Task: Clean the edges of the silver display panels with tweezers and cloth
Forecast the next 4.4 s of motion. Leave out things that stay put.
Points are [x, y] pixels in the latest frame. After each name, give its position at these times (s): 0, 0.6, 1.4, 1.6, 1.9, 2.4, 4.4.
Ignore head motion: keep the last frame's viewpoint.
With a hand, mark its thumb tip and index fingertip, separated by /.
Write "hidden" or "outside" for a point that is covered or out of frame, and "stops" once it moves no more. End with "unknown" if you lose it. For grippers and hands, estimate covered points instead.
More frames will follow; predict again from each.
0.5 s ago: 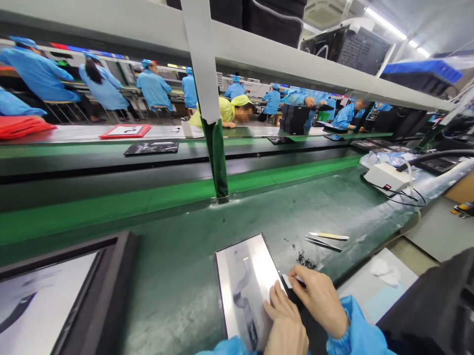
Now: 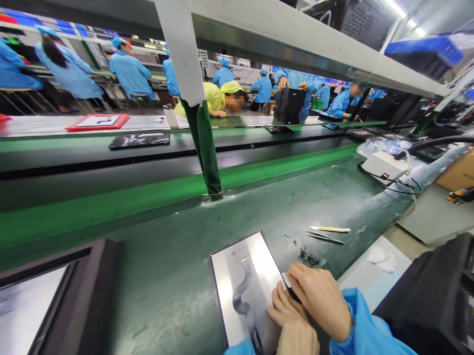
left hand: [299, 314]/[297, 284] [300, 314]/[293, 291] [299, 313]/[295, 293] [296, 311]/[293, 292] [299, 313]/[294, 291] [295, 312]/[293, 289] [293, 310]/[289, 291]

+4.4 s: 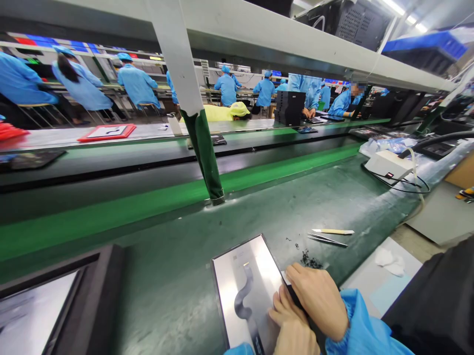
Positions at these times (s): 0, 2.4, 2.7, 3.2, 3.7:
small white cleaning cloth: [286, 278] [287, 277] [295, 278] [295, 287] [290, 285]

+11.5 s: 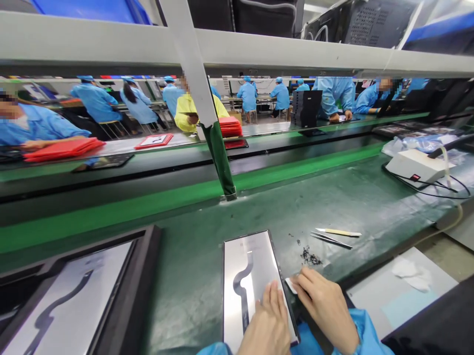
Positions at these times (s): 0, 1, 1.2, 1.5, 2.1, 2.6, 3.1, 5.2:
small white cleaning cloth: [291, 285] [289, 282] [288, 282] [287, 281] [287, 281] [287, 282] [287, 282] [315, 252]
left hand: [285, 332]/[281, 291] [287, 316]/[283, 294] [288, 317]/[284, 294] [288, 319]/[286, 294] [289, 319]/[286, 295] [289, 318]/[286, 295] [290, 318]/[285, 295] [279, 309]/[282, 296]
right hand: [295, 281]/[294, 289] [291, 281]/[293, 287] [292, 279]/[292, 286] [291, 284]/[290, 285] [291, 287]/[290, 286] [291, 287]/[291, 287] [291, 287]/[291, 286] [317, 253]/[312, 256]

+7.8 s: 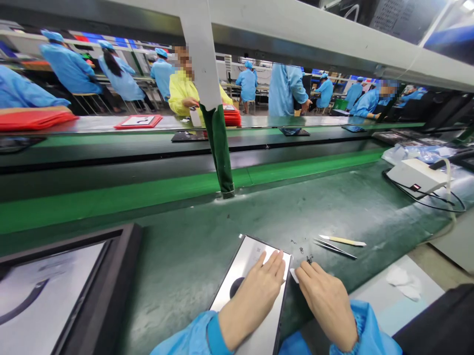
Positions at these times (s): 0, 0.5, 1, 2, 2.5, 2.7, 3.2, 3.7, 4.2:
small white cleaning cloth: [294, 275] [301, 266] [294, 277] stops
left hand: [281, 276]/[285, 262] [282, 274]/[288, 262] [296, 274]/[294, 281] [277, 274]/[293, 262] [279, 275]/[292, 263] stops
right hand: [302, 273]/[300, 286] [302, 264]/[300, 274] [302, 269]/[293, 268] [301, 275]/[298, 281] stops

